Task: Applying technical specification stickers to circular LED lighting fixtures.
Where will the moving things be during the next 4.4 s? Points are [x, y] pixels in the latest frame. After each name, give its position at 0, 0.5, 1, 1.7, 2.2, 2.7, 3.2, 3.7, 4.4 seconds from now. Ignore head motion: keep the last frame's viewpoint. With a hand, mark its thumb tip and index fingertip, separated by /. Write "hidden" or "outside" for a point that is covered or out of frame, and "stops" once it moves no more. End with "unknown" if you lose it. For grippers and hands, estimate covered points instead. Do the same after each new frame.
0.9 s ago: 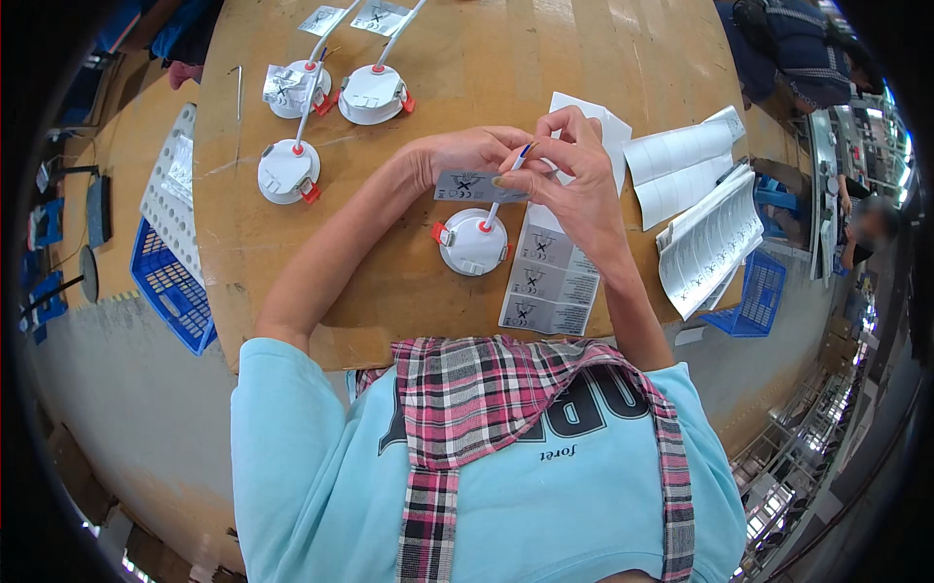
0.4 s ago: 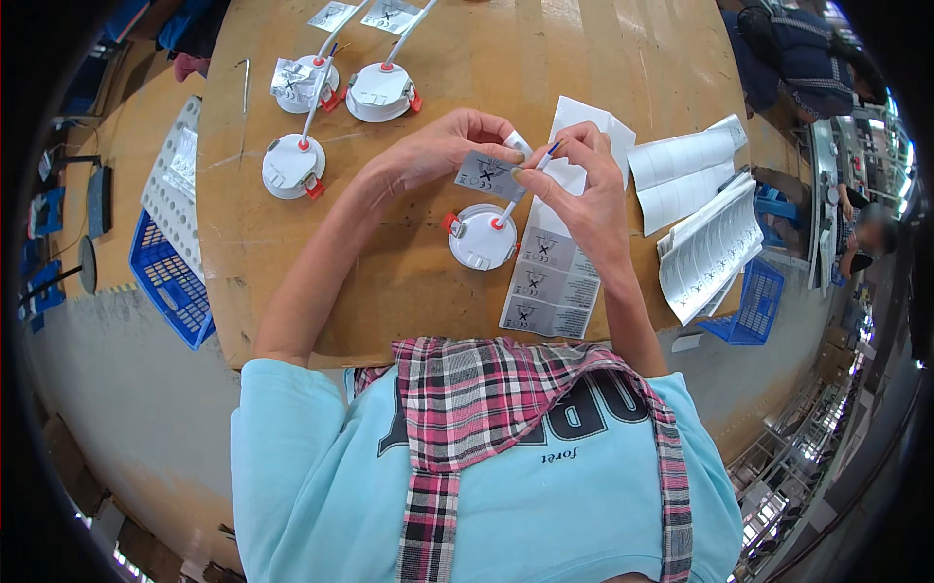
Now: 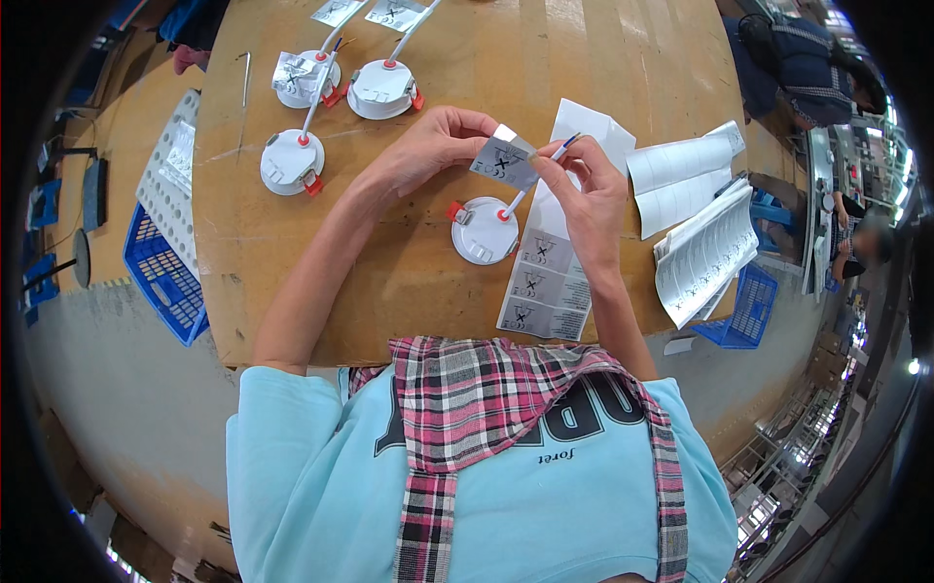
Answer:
silver specification sticker: [505, 162] [512, 152] [511, 150] [516, 147] [527, 138] [534, 155] [535, 168] [515, 142] [505, 139]
left hand: [498, 148]/[507, 146] [497, 139]/[505, 143] [495, 134]/[506, 137] [502, 131]/[513, 130] [509, 132]/[510, 130] [510, 140]/[516, 141] [498, 131]/[501, 135] [498, 128]/[498, 134] [490, 128]/[498, 129]
right hand: [534, 163]/[543, 155] [546, 151]/[549, 147] [544, 149]/[547, 143] [548, 147]/[550, 143] [583, 154]/[603, 144] [554, 165]/[559, 179] [562, 196]/[568, 213] [549, 135]/[545, 120] [532, 130]/[534, 128]

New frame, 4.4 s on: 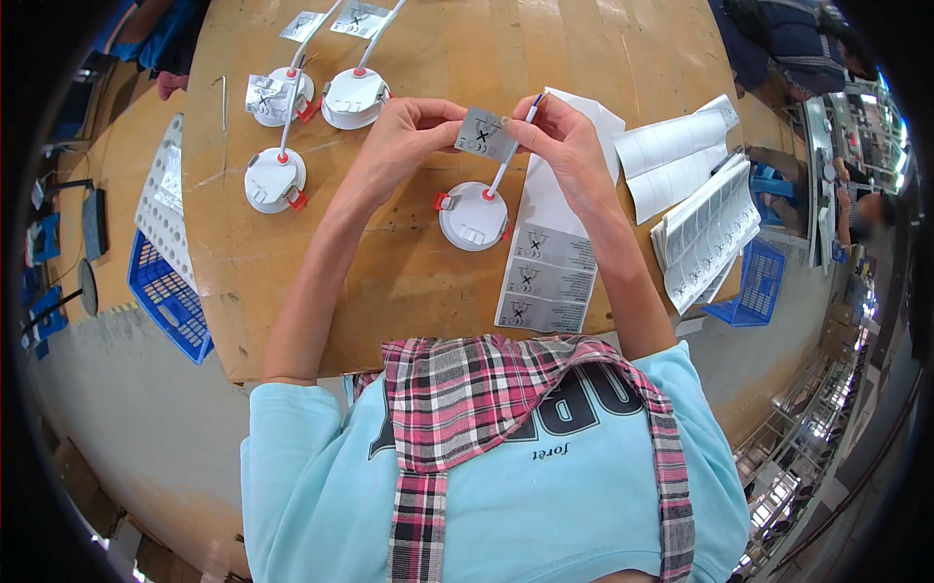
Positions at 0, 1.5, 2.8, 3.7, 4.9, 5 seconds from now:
left hand: [469, 125]/[478, 125] [464, 123]/[472, 121] [454, 115]/[461, 113] [460, 130]/[467, 131] [491, 137]/[491, 135] [489, 139]/[488, 134]
right hand: [512, 124]/[515, 121] [503, 128]/[504, 117] [492, 146]/[492, 129] [500, 156]/[499, 143] [523, 138]/[519, 143] [521, 140]/[517, 144]

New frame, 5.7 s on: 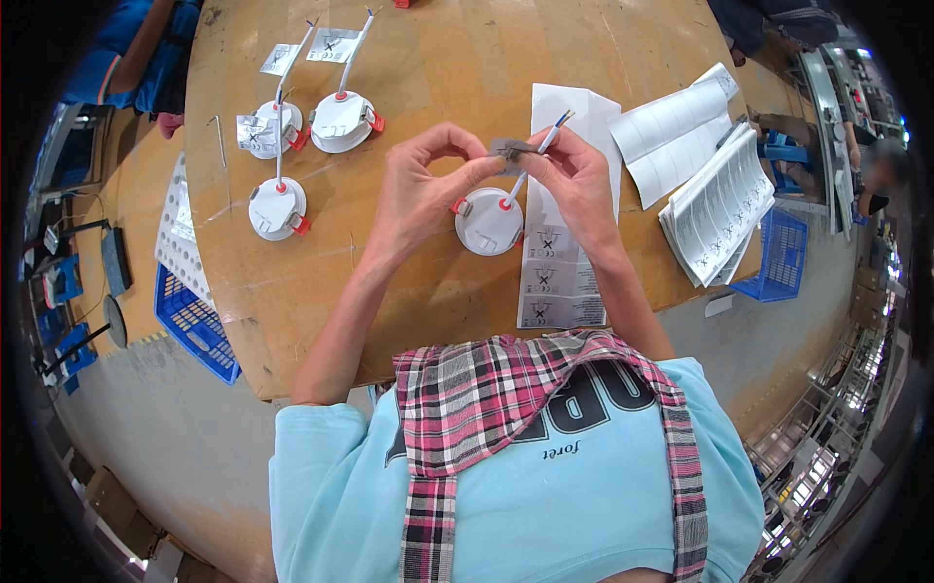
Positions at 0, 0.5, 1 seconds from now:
round white LED fixture with red clips and cable: [489, 222] [480, 202] [447, 174]
silver specification sticker: [511, 153] [524, 188] [473, 262]
left hand: [491, 164]/[480, 159] [494, 224]/[479, 164] [456, 185]/[441, 160]
right hand: [520, 157]/[522, 151] [520, 200]/[526, 190] [518, 270]/[517, 269]

